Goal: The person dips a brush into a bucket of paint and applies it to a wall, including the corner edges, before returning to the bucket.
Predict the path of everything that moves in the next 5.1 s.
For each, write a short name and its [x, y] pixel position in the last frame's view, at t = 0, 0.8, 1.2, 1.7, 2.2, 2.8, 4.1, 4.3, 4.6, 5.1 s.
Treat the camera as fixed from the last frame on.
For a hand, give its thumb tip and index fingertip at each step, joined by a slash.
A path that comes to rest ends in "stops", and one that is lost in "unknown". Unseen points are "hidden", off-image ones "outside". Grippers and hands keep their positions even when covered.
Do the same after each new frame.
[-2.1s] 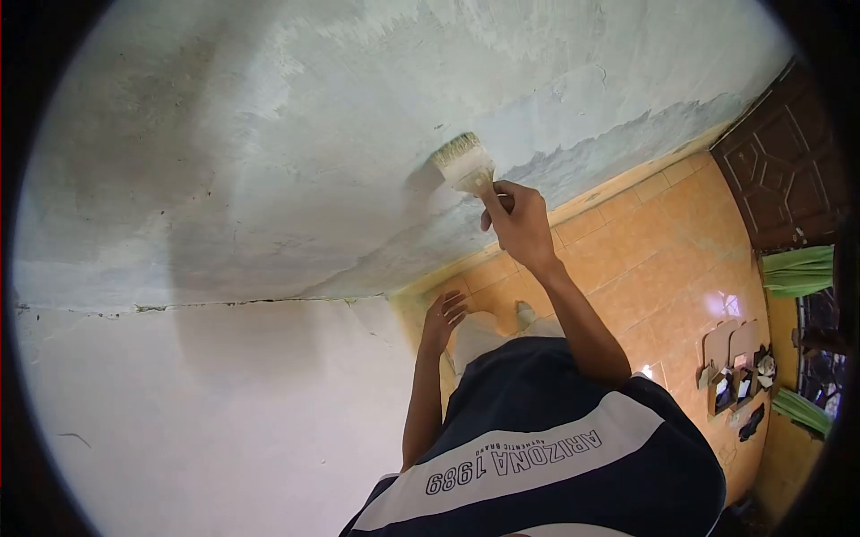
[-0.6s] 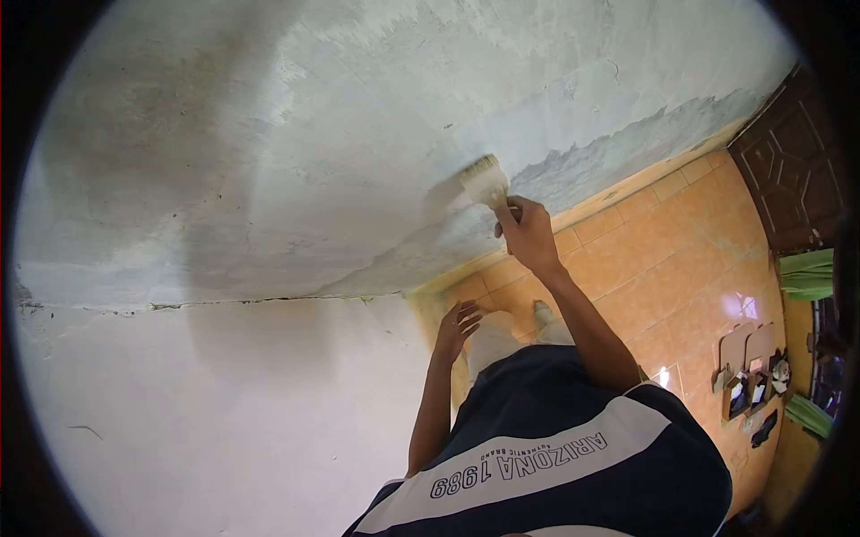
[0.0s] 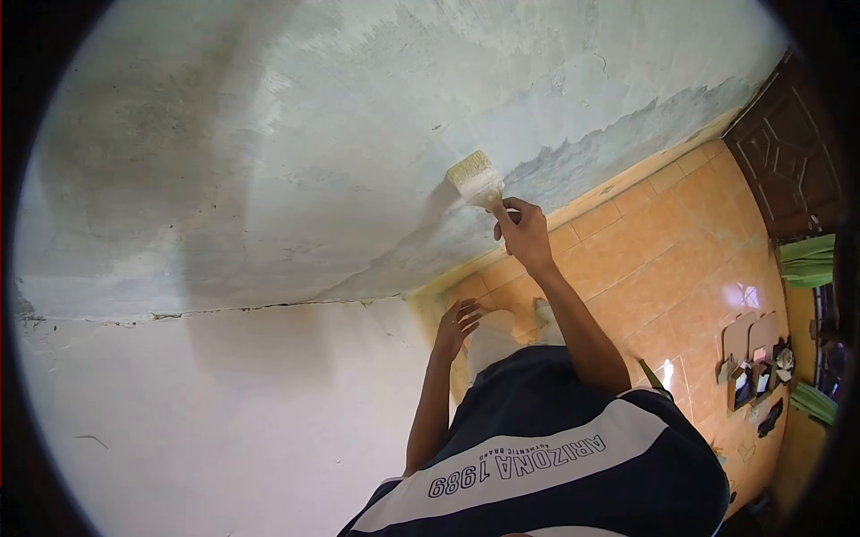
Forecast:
wide paintbrush: [482, 187] [477, 193] [468, 183] [484, 170] [489, 168] [466, 180] [470, 172] [471, 175] [488, 196] [457, 230]
right hand: [496, 206]/[494, 216] [489, 211]/[491, 217] [481, 200]/[483, 208] [496, 201]/[499, 180] [498, 207]/[502, 179] [480, 210]/[483, 180] [478, 197]/[471, 206] [479, 196]/[476, 205] [491, 212]/[488, 224] [473, 252]/[472, 257]

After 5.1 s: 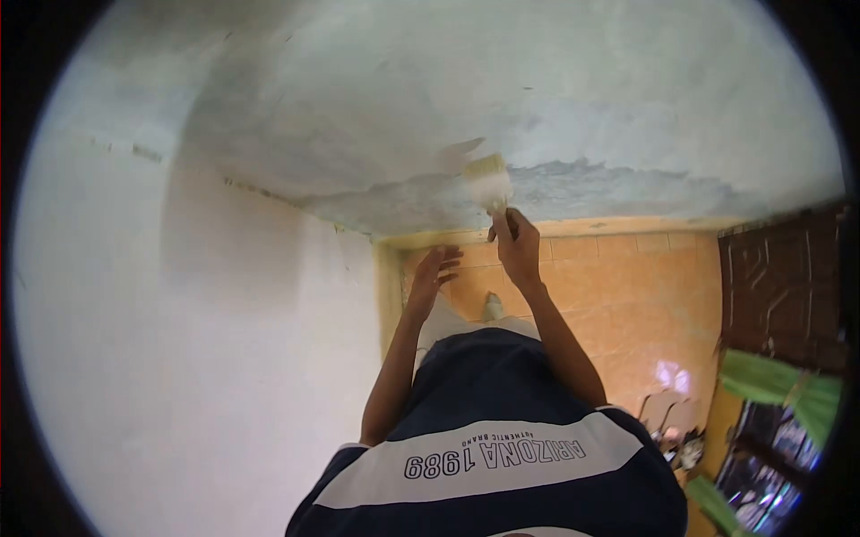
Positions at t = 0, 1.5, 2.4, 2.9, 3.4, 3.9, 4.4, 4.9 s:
wide paintbrush: [490, 187] [326, 242] [299, 214] [313, 223] [323, 245] [356, 250] [340, 239] [316, 226]
left hand: [439, 249]/[456, 249] [329, 238]/[341, 243] [300, 224]/[312, 223] [318, 230]/[326, 229] [336, 268]/[330, 257] [365, 281]/[341, 267] [345, 320]/[334, 311] [326, 319]/[329, 309]
right hand: [497, 212]/[491, 218] [447, 315]/[447, 314] [446, 306]/[450, 307] [442, 309]/[444, 310] [374, 284]/[376, 282] [366, 271]/[372, 270] [358, 245]/[362, 250] [319, 245]/[324, 246]

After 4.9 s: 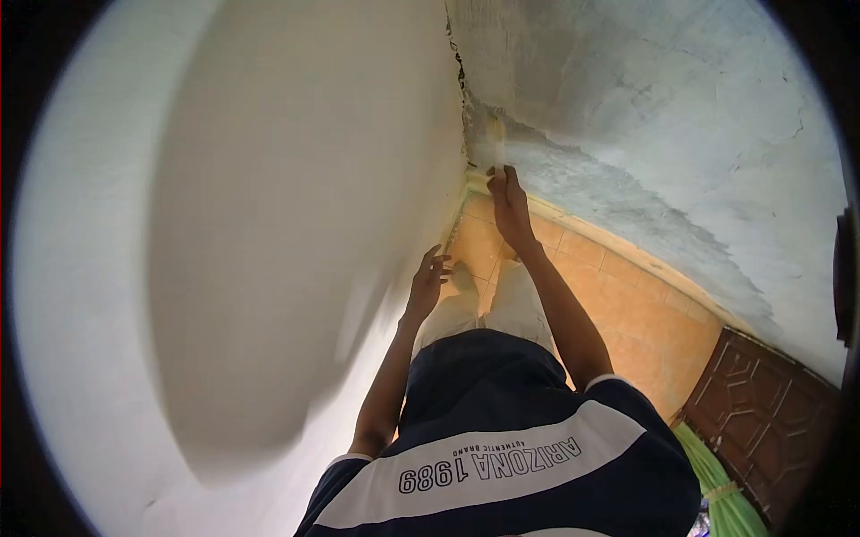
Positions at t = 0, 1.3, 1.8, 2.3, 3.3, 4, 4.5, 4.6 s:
wide paintbrush: [497, 150] [476, 119] [473, 115] [485, 131] [487, 134] [488, 116] [490, 155] [484, 132]
left hand: [440, 258]/[440, 245] [436, 270]/[444, 263] [440, 267]/[448, 261] [439, 267]/[447, 261] [437, 263]/[447, 257] [435, 264]/[444, 257] stops
right hand: [493, 175]/[492, 178] [475, 142]/[481, 142] [471, 140]/[479, 142] [482, 155]/[489, 159] [484, 161]/[490, 167] [490, 138]/[488, 143] [488, 168]/[492, 174] [488, 154]/[493, 168]

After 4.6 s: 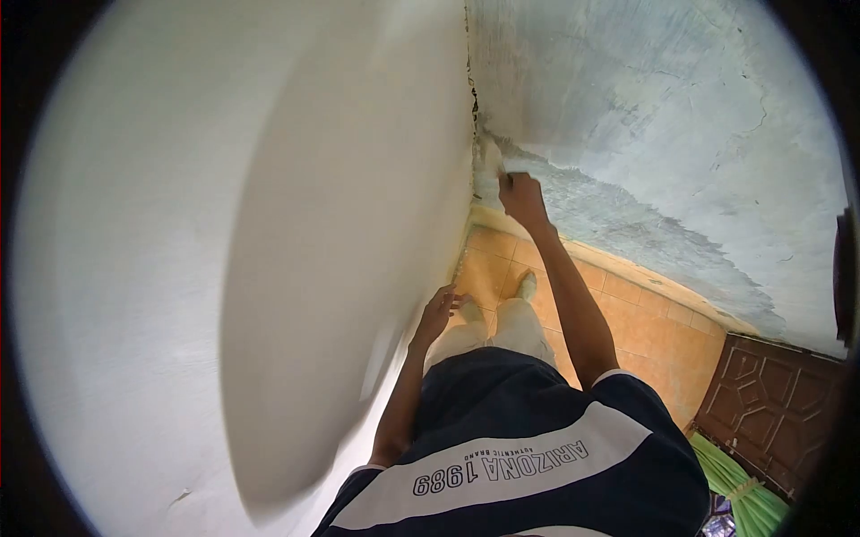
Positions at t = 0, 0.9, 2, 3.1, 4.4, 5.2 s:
wide paintbrush: [494, 160] [492, 148] [497, 138] [496, 114] [490, 167] [497, 154]
right hand: [500, 179]/[504, 192] [498, 168]/[501, 178] [504, 166]/[504, 160] [504, 156]/[504, 129] [488, 183]/[487, 184] [486, 176]/[478, 189]

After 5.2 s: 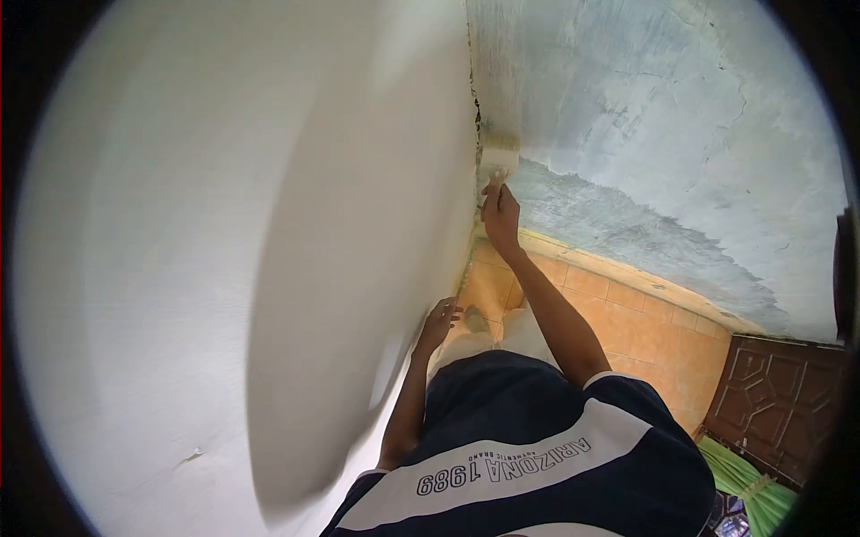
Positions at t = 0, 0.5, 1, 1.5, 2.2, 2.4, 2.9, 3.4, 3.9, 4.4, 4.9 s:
wide paintbrush: [499, 161] [501, 180] [502, 156] [500, 152] [503, 150] [502, 149] [490, 149] [497, 152] [497, 156] [491, 150] [494, 146]
right hand: [489, 182]/[482, 195] [498, 187]/[484, 201] [498, 178]/[506, 181] [489, 176]/[499, 178] [496, 176]/[507, 177] [496, 177]/[505, 179] [488, 168]/[486, 181] [495, 167]/[497, 181] [491, 166]/[487, 195] [486, 161]/[479, 188] [485, 156]/[479, 185]

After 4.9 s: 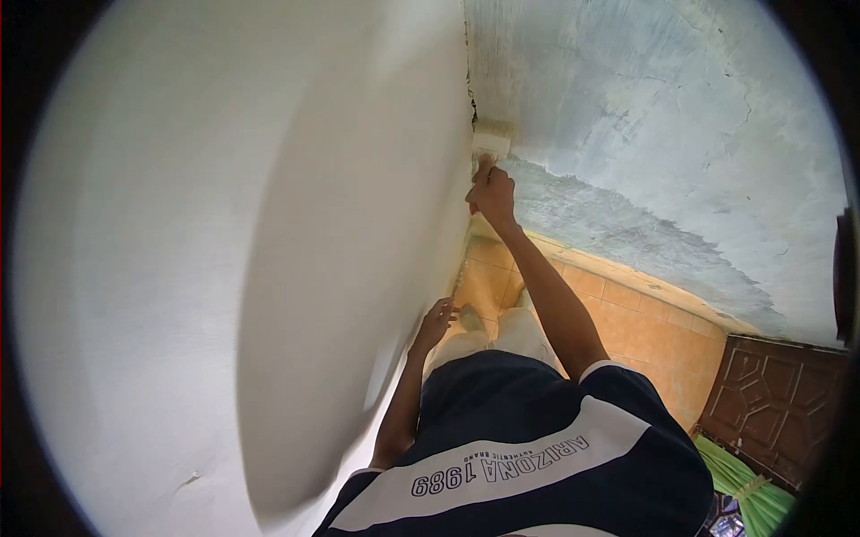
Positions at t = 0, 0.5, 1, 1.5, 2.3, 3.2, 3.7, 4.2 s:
wide paintbrush: [490, 148] [488, 149] [493, 140] [495, 146] [497, 149] [497, 148] [501, 170] [504, 129]
right hand: [481, 158]/[475, 187] [484, 157]/[477, 186] [489, 154]/[488, 180] [491, 163]/[488, 180] [499, 162]/[487, 184] [491, 166]/[493, 188] [499, 185]/[510, 200] [503, 148]/[513, 169]

